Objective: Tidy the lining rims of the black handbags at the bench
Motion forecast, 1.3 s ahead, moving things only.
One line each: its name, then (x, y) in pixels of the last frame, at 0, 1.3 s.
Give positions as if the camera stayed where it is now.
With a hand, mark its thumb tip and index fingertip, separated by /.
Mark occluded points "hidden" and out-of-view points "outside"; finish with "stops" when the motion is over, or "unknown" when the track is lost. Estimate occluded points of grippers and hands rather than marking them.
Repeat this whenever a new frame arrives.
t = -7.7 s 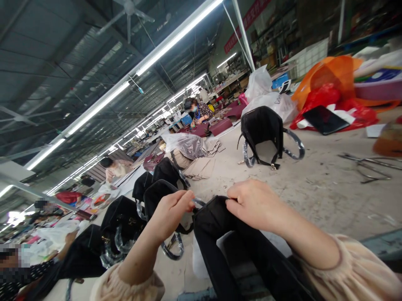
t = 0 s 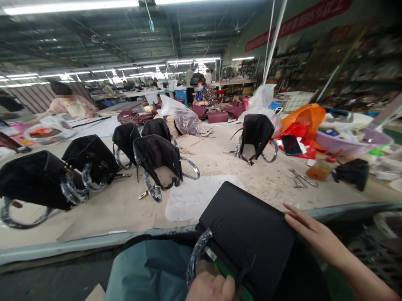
black handbag with plastic-wrapped handles: (248, 234) (235, 227)
right hand: (287, 219)/(283, 206) (219, 234)/(214, 220)

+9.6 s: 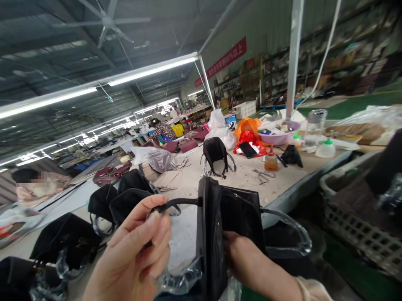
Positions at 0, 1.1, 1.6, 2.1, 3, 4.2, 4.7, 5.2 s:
black handbag with plastic-wrapped handles: (227, 234) (196, 214) (192, 217) (195, 221) (189, 226) (189, 224) (194, 221) (197, 224)
left hand: (162, 221)/(166, 203) (160, 234)/(163, 226) (169, 218)/(172, 223) (173, 219)/(175, 212) (173, 216)/(177, 215) (172, 215)/(177, 212) (174, 212)/(177, 208) (173, 211)/(176, 207)

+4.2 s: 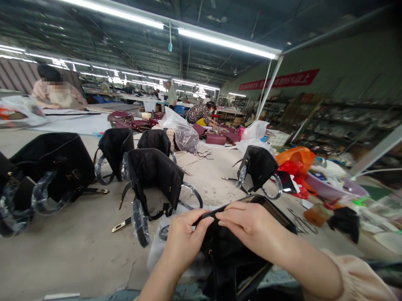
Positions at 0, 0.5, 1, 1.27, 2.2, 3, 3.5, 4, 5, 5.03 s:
black handbag with plastic-wrapped handles: (242, 251) (247, 249) (247, 254) (248, 257) (246, 252) (246, 249) (249, 248) (251, 253) (237, 248) (237, 248)
left hand: (211, 218)/(216, 215) (215, 215)/(217, 211) (213, 212)/(213, 207) (212, 212)/(211, 208) (214, 212)/(211, 210) (214, 213)/(212, 211) (215, 214)/(216, 216) (217, 220)/(215, 228) (208, 215)/(200, 231) (208, 215)/(200, 231)
right hand: (224, 221)/(215, 221) (225, 216)/(220, 219) (237, 218)/(236, 220) (241, 210)/(244, 216) (242, 202)/(247, 208) (241, 201)/(248, 207) (241, 201)/(243, 203) (236, 206)/(240, 207) (236, 202)/(235, 197) (237, 202)/(235, 197)

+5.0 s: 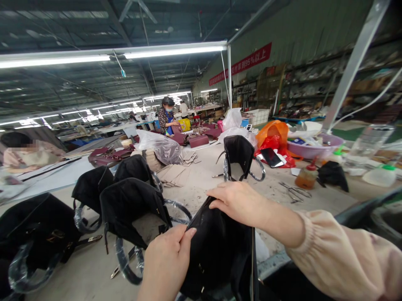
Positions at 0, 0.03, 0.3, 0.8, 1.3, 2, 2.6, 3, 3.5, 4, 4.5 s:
black handbag with plastic-wrapped handles: (221, 251) (221, 251) (220, 252) (217, 252) (218, 250) (220, 251) (220, 254) (217, 252) (226, 254) (231, 255) (234, 254)
left hand: (188, 228)/(186, 247) (188, 228)/(185, 246) (186, 227)/(182, 246) (183, 224)/(180, 243) (187, 227)/(182, 247) (192, 229)/(185, 251) (192, 230)/(185, 250) (191, 227)/(184, 246) (209, 210)/(201, 221) (210, 210)/(204, 219) (211, 211)/(205, 218)
right hand: (211, 204)/(211, 199) (211, 204)/(211, 199) (212, 208)/(215, 207) (211, 213)/(217, 215) (210, 203)/(216, 204) (210, 201)/(216, 201) (209, 201)/(212, 199) (208, 199)/(212, 199) (221, 203)/(220, 200) (230, 218)/(211, 207) (231, 214)/(210, 200)

